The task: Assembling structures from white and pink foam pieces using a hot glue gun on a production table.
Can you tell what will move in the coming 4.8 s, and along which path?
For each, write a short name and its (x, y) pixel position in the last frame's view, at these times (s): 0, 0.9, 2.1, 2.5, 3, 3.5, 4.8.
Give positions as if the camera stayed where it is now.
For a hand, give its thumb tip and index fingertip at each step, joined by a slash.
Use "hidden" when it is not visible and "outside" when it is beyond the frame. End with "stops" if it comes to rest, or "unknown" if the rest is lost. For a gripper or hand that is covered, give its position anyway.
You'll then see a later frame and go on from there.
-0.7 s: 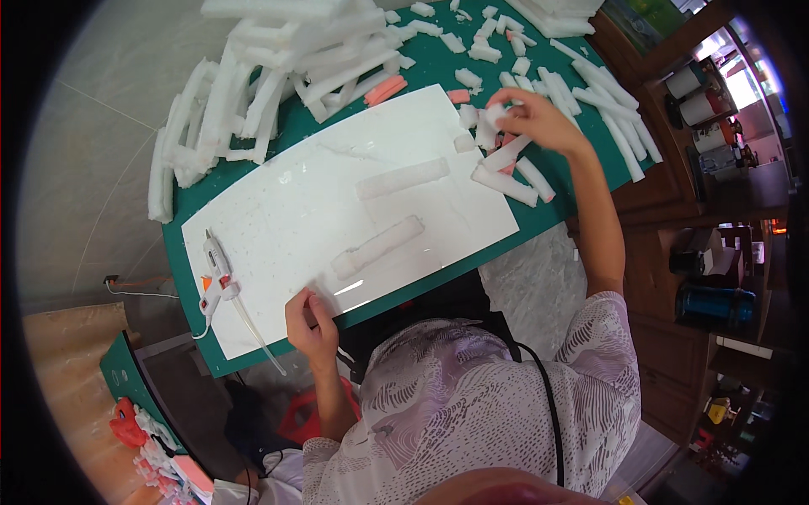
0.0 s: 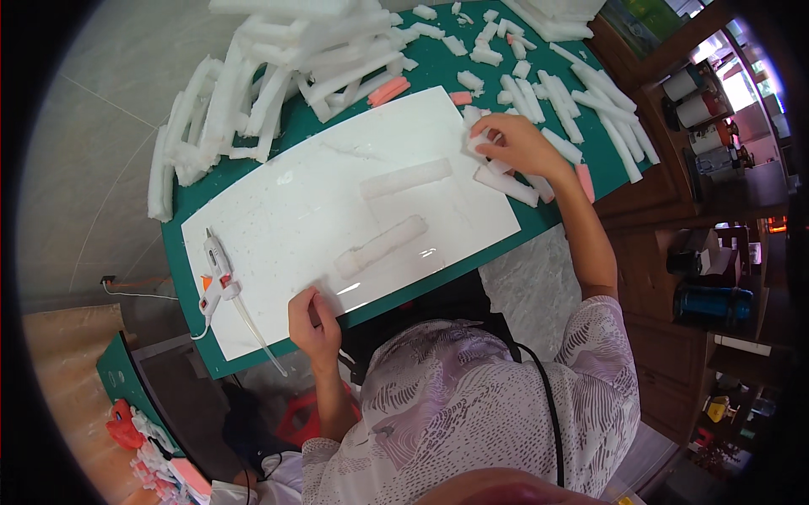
long smooth white foam strip: (406, 178) (406, 178) (406, 178) (406, 178) (406, 178) (406, 178) (380, 218)
small square white foam block: (479, 144) (575, 90) hidden hidden hidden (440, 123) (440, 120)
small oblong white foam chunk: (470, 80) (470, 80) (470, 79) (469, 79) (456, 86) (353, 160) (353, 160)
left hand: (313, 294)/(311, 288) (312, 294)/(310, 287) (314, 293)/(312, 285) (315, 292)/(313, 285) (316, 293)/(313, 286) (346, 271)/(341, 258) (363, 262)/(347, 227)
right hand: (483, 146)/(478, 132) (576, 87)/(579, 44) (470, 70)/(472, 68) (467, 73)/(470, 67) (468, 98)/(459, 67) (468, 143)/(457, 118) (428, 219)/(412, 205)

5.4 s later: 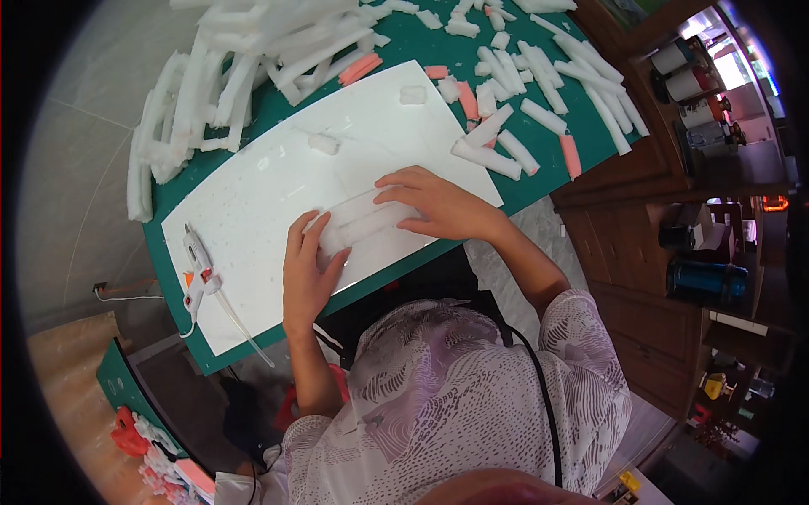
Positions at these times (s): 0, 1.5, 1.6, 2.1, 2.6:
right hand: (404, 224)/(383, 200) (482, 288)/(478, 283) (479, 281)/(476, 278) (475, 255)/(472, 254) (499, 273)/(488, 255)

